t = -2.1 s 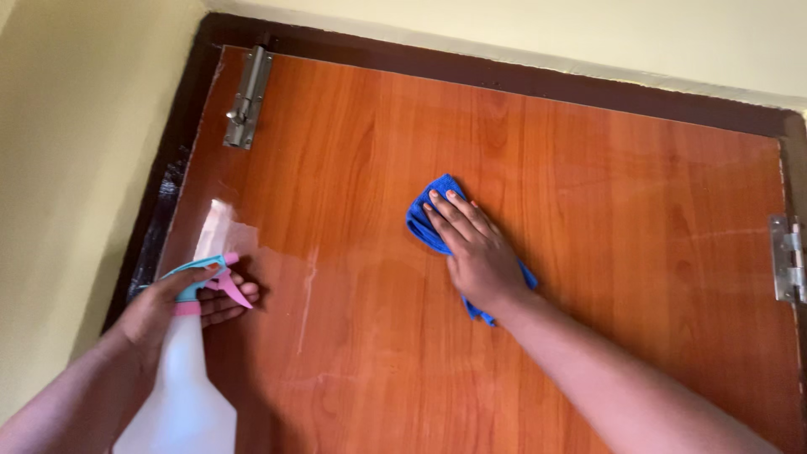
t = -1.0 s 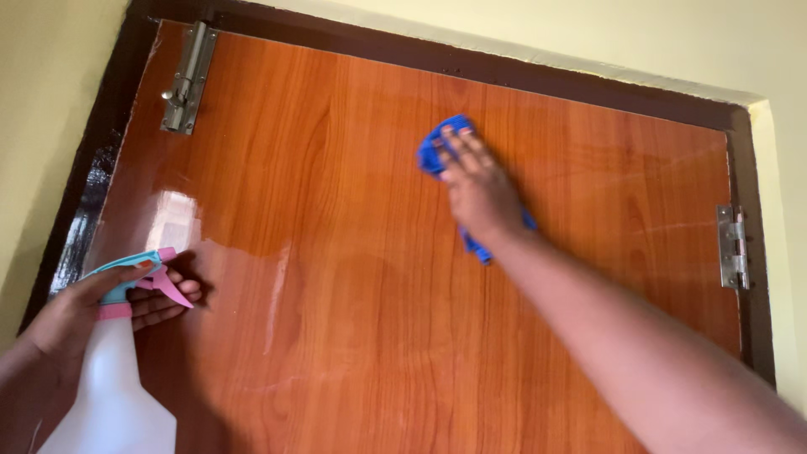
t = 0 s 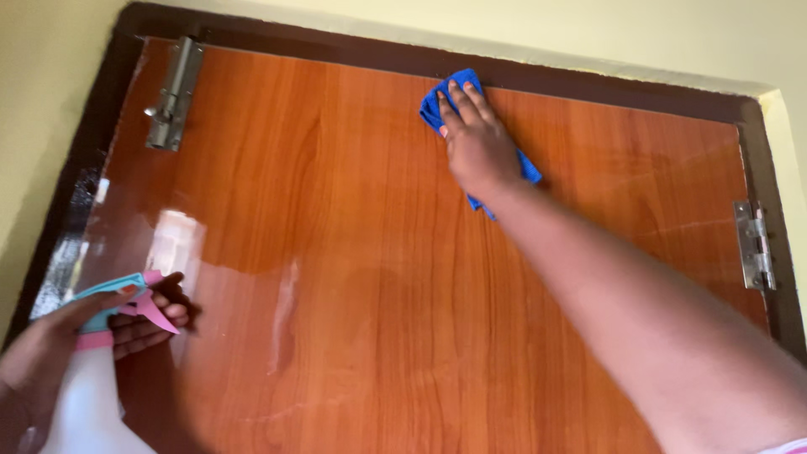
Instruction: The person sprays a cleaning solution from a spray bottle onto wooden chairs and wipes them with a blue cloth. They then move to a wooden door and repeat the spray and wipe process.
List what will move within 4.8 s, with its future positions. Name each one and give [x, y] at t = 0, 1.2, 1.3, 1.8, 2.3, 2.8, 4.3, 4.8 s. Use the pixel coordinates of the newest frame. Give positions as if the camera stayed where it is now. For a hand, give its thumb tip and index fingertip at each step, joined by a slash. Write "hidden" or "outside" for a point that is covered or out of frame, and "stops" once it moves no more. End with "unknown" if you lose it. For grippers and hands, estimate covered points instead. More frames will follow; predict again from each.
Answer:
blue cloth: [478, 141] [564, 279] [565, 282] [561, 281] [621, 216] [543, 174] [611, 299] [652, 345]
white spray bottle with pink and blue trigger: [93, 385] outside outside outside outside outside outside outside
left hand: [130, 282]/[158, 286] [225, 367]/[254, 365] [238, 371]/[265, 367] [229, 390]/[259, 376] [173, 398]/[213, 383] [113, 377]/[160, 371] [96, 395]/[138, 390] [102, 408]/[143, 397]
right hand: [446, 130]/[443, 102] [533, 260]/[529, 229] [534, 265]/[530, 232] [533, 272]/[521, 242] [610, 190]/[610, 162] [520, 157]/[503, 134] [591, 285]/[580, 259] [625, 326]/[622, 294]

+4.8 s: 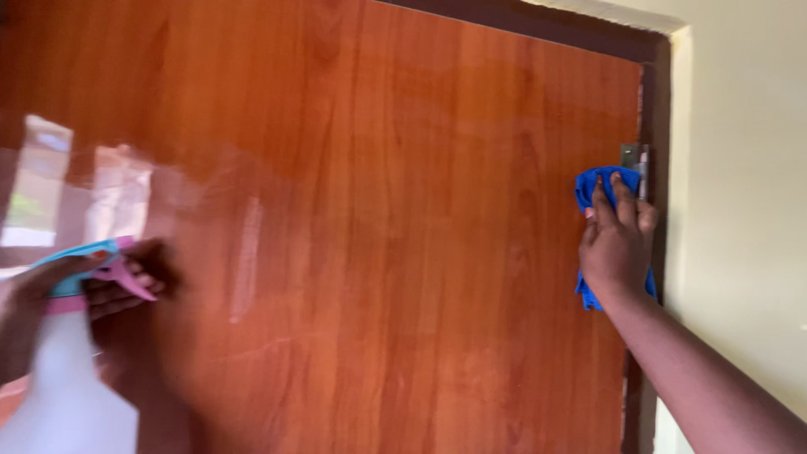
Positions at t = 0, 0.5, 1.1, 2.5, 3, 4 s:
blue cloth: [613, 236] [593, 222] [431, 226] [388, 258] [160, 268] [91, 280]
white spray bottle with pink and blue trigger: [66, 366] [136, 403] outside outside outside outside
left hand: [119, 251]/[155, 251] [159, 276]/[196, 268] [63, 313]/[116, 294] outside/[40, 376] outside outside
right hand: [592, 218]/[596, 188] [562, 206]/[561, 171] [394, 216]/[385, 188] [350, 248]/[342, 214] [120, 280]/[71, 236] [56, 290]/outside

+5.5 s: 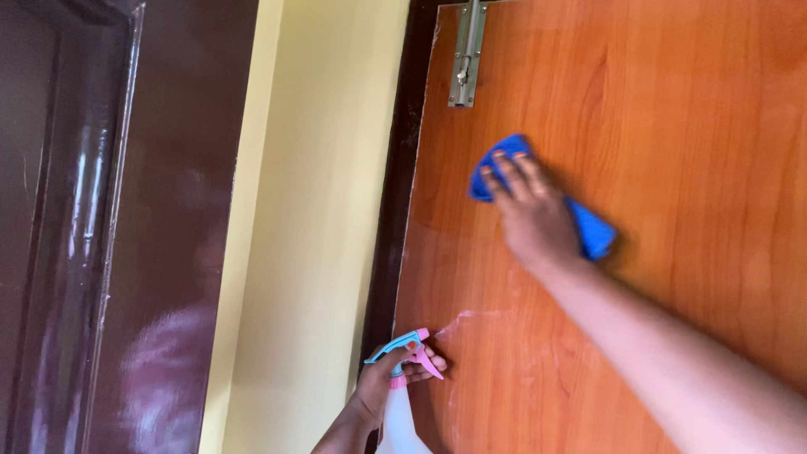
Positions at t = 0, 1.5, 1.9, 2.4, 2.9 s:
blue cloth: [542, 199] [496, 284] [606, 280] outside outside
white spray bottle with pink and blue trigger: [400, 410] [406, 428] [413, 440] [446, 442] [404, 423]
left hand: [411, 343]/[427, 348] [417, 343]/[438, 337] [424, 345]/[445, 337] [456, 348]/[477, 339] [414, 339]/[432, 327]
right hand: [513, 201]/[487, 170] [473, 297]/[437, 269] [578, 283]/[531, 251] [782, 275]/[749, 227] outside

